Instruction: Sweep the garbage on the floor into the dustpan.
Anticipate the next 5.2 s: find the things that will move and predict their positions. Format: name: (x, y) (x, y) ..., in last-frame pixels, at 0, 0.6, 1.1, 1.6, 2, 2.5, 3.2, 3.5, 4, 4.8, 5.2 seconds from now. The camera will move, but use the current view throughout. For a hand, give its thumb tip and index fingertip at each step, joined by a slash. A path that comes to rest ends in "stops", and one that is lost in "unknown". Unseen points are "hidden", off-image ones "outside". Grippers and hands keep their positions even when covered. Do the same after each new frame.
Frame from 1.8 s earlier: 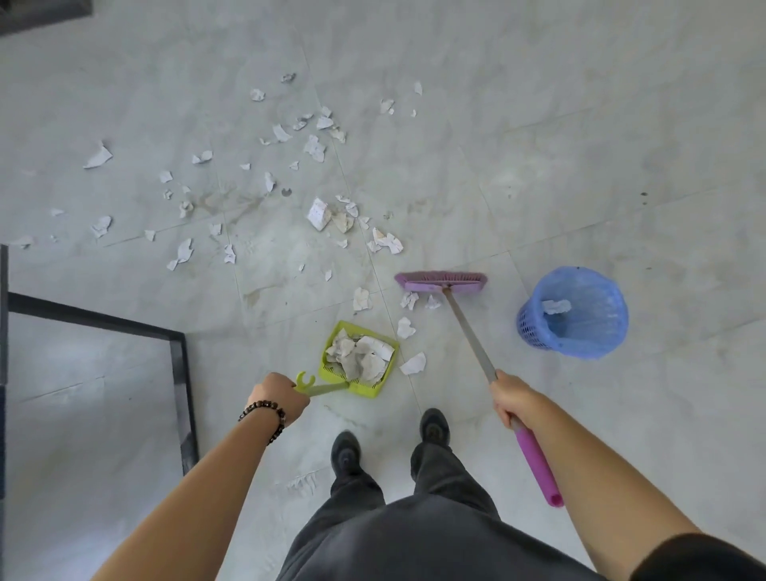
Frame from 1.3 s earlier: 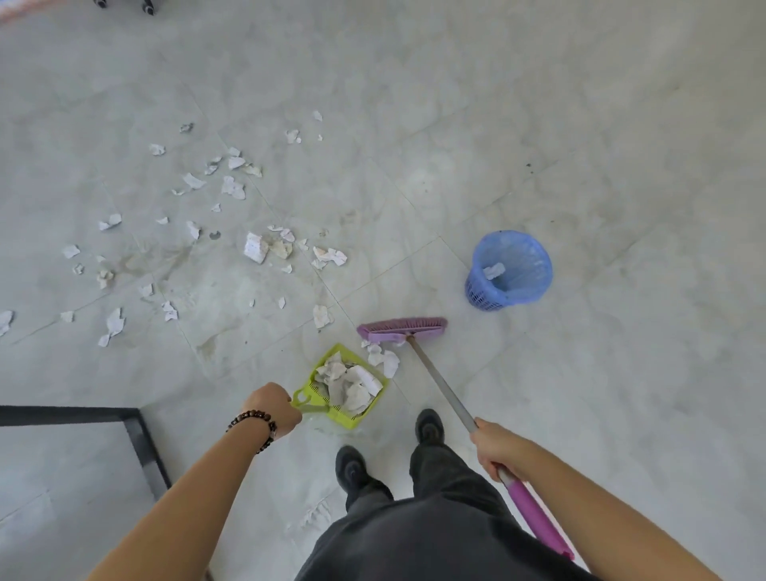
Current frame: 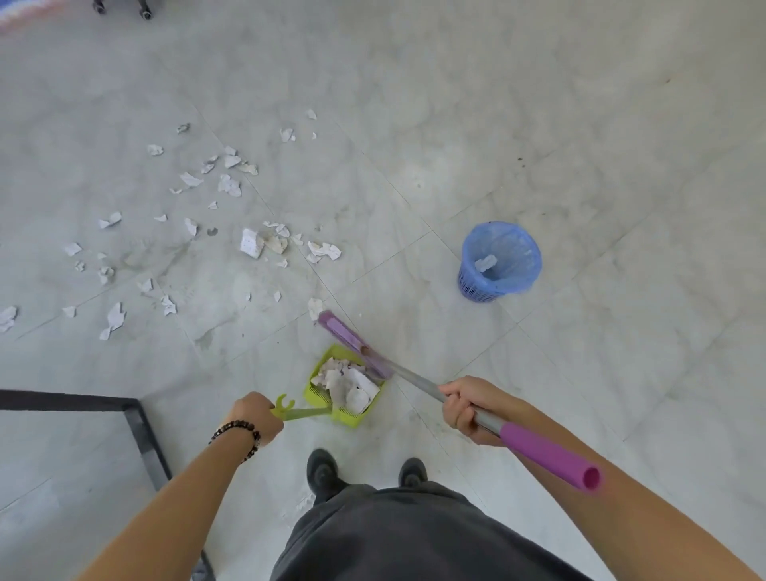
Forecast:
purple broom with gray handle: (419, 381) (325, 295) (329, 222) (323, 272) (325, 268) (308, 317) (328, 321) (310, 372) (283, 320) (259, 367) (246, 382)
lime green long-handled dustpan: (342, 389) (250, 344) (258, 303) (254, 306) (244, 319) (238, 335) (244, 376) (237, 384) (216, 392) (195, 388) (181, 415)
left hand: (267, 423)/(270, 428) (204, 388)/(211, 389) (211, 356)/(214, 356) (206, 351)/(210, 353) (189, 367)/(193, 367) (188, 358)/(188, 358) (186, 415)/(193, 419) (189, 407)/(187, 408) (158, 446)/(163, 448) (154, 435)/(153, 436) (141, 455)/(148, 457)
right hand: (439, 389)/(449, 398) (349, 307)/(352, 316) (340, 237)/(335, 241) (345, 288)/(341, 292) (342, 286)/(338, 288) (337, 322)/(334, 321) (342, 344)/(334, 344) (330, 384)/(330, 385) (301, 327)/(300, 329) (286, 382)/(281, 397) (268, 382)/(265, 388)

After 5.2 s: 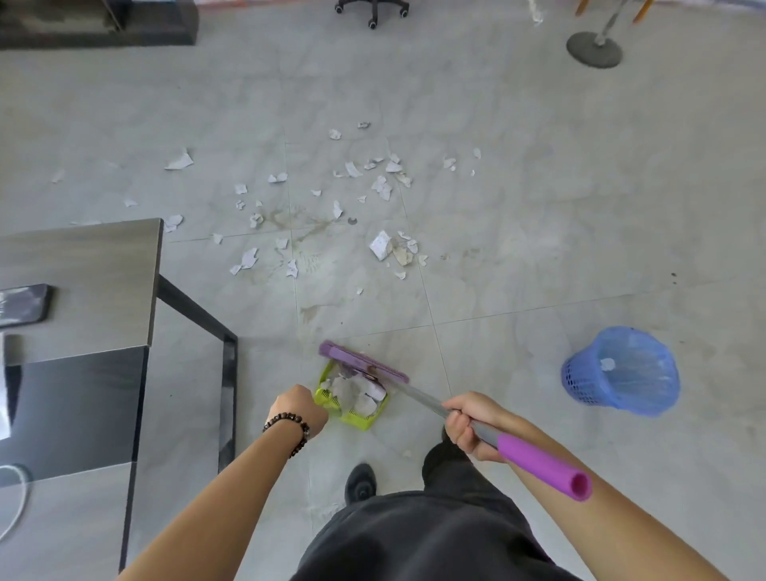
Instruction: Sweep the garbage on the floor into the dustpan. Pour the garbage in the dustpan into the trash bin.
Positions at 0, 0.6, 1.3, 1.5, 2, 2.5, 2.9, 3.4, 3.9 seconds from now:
purple broom with gray handle: (425, 399) (581, 415) outside outside outside outside outside outside outside
lime green long-handled dustpan: (349, 397) (470, 326) outside outside outside outside outside outside outside
left hand: (308, 416)/(312, 420) (405, 368)/(408, 374) (711, 404)/(725, 422) (758, 418)/outside outside outside outside outside (741, 484)/(739, 481)
right hand: (443, 408)/(447, 416) (600, 435)/(608, 451) outside outside outside outside outside outside outside

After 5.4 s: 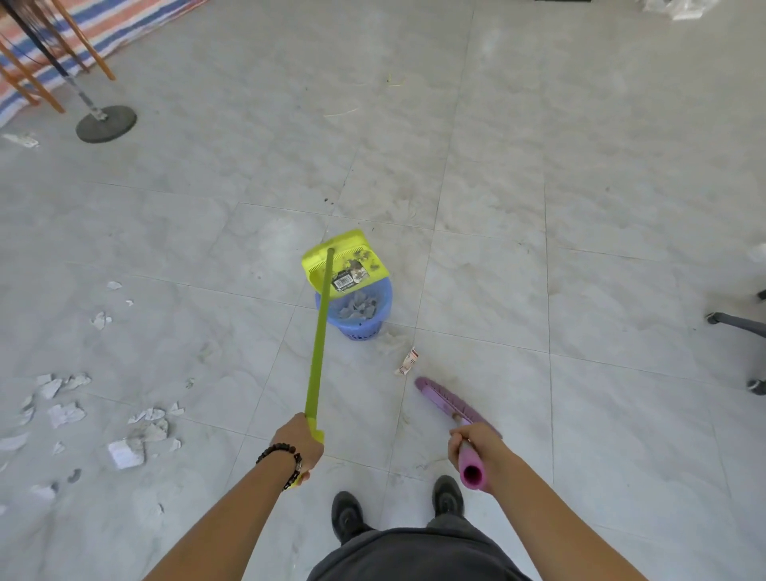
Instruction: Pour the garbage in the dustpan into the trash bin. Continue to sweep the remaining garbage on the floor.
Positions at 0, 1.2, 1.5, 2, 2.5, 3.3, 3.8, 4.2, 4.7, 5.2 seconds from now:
purple broom with gray handle: (461, 422) (442, 340) (452, 275) (458, 273) (496, 354) (448, 420) (425, 416) (403, 426) (427, 461) (465, 418)
lime green long-handled dustpan: (339, 276) (305, 355) (366, 310) (393, 299) (375, 348) (361, 456) (354, 465) (335, 475) (332, 486) (285, 415)
clear wrapper with red and white label: (407, 358) (407, 358) (407, 358) (407, 358) (400, 359) (396, 386) (365, 446) (349, 458) (348, 473) (297, 383)
left hand: (311, 441)/(312, 434) (319, 402)/(315, 402) (364, 368)/(363, 372) (406, 367)/(404, 372) (383, 406)/(383, 409) (371, 505)/(368, 506) (348, 514)/(348, 512) (333, 514)/(335, 524) (346, 513)/(341, 521) (347, 489)/(345, 492)
right hand: (453, 442)/(452, 429) (442, 366)/(450, 364) (452, 292)/(452, 293) (485, 291)/(477, 295) (531, 379)/(527, 378) (473, 459)/(468, 455) (449, 420)/(454, 422) (430, 448)/(430, 458) (455, 469)/(455, 471) (477, 427)/(482, 425)

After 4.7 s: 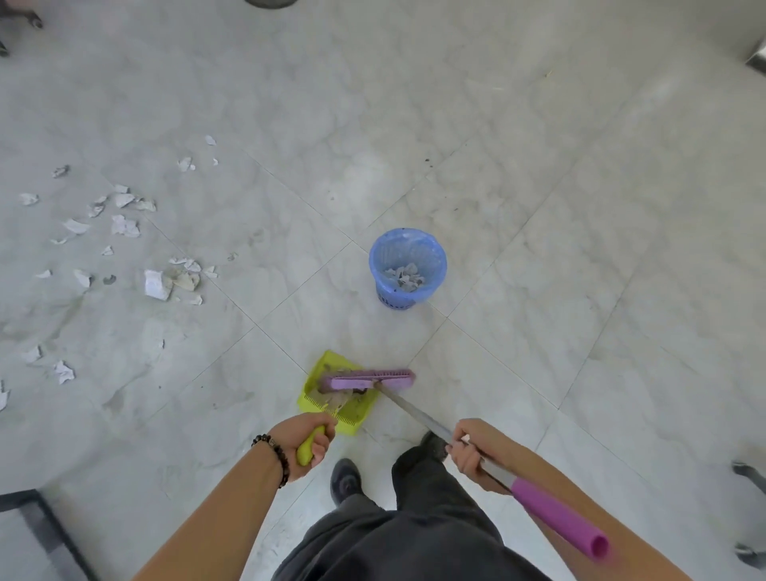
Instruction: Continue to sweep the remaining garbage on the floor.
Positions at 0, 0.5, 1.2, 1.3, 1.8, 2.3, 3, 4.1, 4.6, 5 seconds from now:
purple broom with gray handle: (431, 424) (489, 408) (553, 397) (567, 399) (568, 398) (563, 378) (555, 379) (441, 366) (247, 303) (131, 272)
lime green long-handled dustpan: (337, 397) (337, 311) (443, 255) (460, 273) (484, 278) (477, 240) (477, 258) (306, 256) (45, 351) (24, 364)
clear wrapper with red and white label: (336, 400) (335, 296) (387, 240) (398, 259) (413, 276) (404, 249) (415, 276) stops
left hand: (339, 425)/(332, 428) (357, 404)/(354, 405) (410, 408)/(404, 395) (414, 419)/(405, 407) (451, 432)/(439, 439) (430, 416)/(432, 419) (461, 406)/(446, 418) (372, 409)/(361, 424) (124, 380)/(111, 390) (53, 361)/(49, 373)
right hand: (453, 446)/(452, 447) (496, 422)/(500, 422) (559, 407)/(571, 407) (575, 413)/(576, 408) (569, 411)/(571, 408) (553, 398)/(572, 397) (550, 395)/(566, 394) (441, 389)/(448, 382) (269, 328)/(269, 318) (165, 290)/(170, 291)

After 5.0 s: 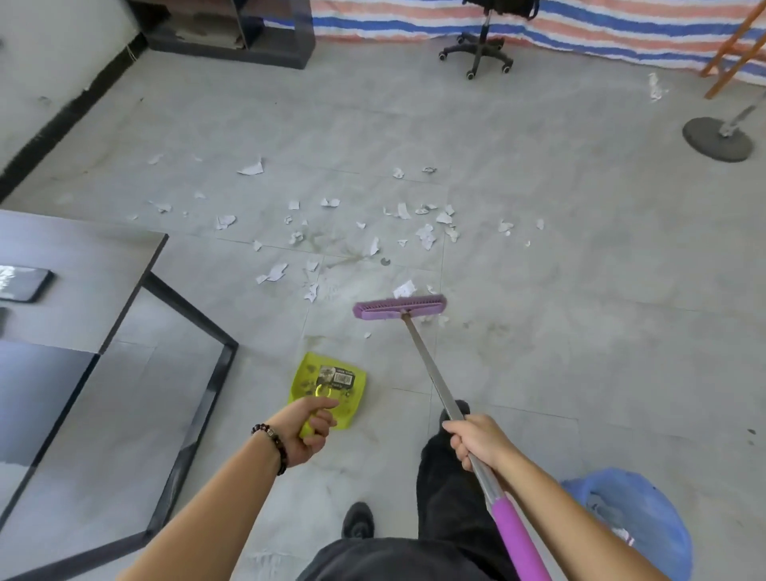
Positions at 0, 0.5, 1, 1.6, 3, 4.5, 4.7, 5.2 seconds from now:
purple broom with gray handle: (440, 387) (431, 289) (497, 278) (504, 286) (478, 298) (418, 292) (421, 304) (378, 256)
lime green long-handled dustpan: (328, 389) (369, 340) (380, 308) (419, 281) (401, 287) (353, 288) (347, 287) (305, 277)
left hand: (341, 406)/(332, 412) (323, 409)/(326, 413) (347, 347)/(347, 349) (368, 299)/(371, 298) (351, 284)/(364, 291) (300, 308)/(309, 315) (305, 305)/(313, 312) (256, 301)/(261, 299)
right hand: (447, 429)/(452, 437) (449, 305)/(452, 310) (525, 295)/(520, 296) (516, 309)/(512, 310) (489, 309)/(491, 313) (425, 320)/(420, 319) (438, 318)/(440, 317) (388, 266)/(387, 267)

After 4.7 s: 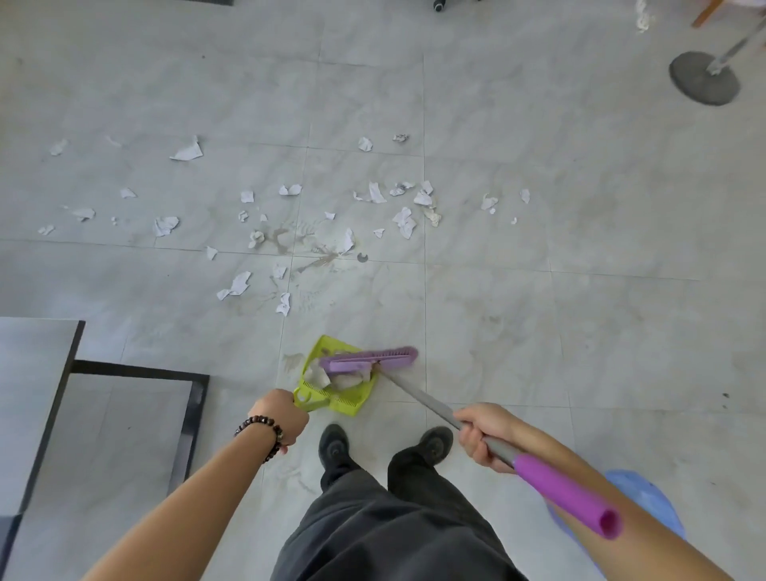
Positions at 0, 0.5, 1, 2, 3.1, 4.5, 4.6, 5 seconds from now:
purple broom with gray handle: (433, 405) (374, 356) (328, 255) (327, 232) (222, 258) (260, 284) (258, 275) (268, 220)
lime green long-handled dustpan: (336, 380) (281, 374) (229, 316) (231, 273) (201, 305) (189, 335) (191, 334) (202, 282)
left hand: (287, 419)/(298, 423) (221, 421)/(227, 419) (194, 364)/(204, 364) (179, 330)/(191, 329) (155, 388)/(162, 387) (134, 392)/(147, 397) (136, 392)/(151, 393) (158, 351)/(174, 346)
right hand: (455, 420)/(461, 429) (389, 365)/(389, 377) (339, 265)/(340, 268) (339, 243)/(340, 245) (233, 278)/(232, 278) (279, 282)/(284, 285) (270, 279)/(279, 279) (284, 252)/(282, 243)

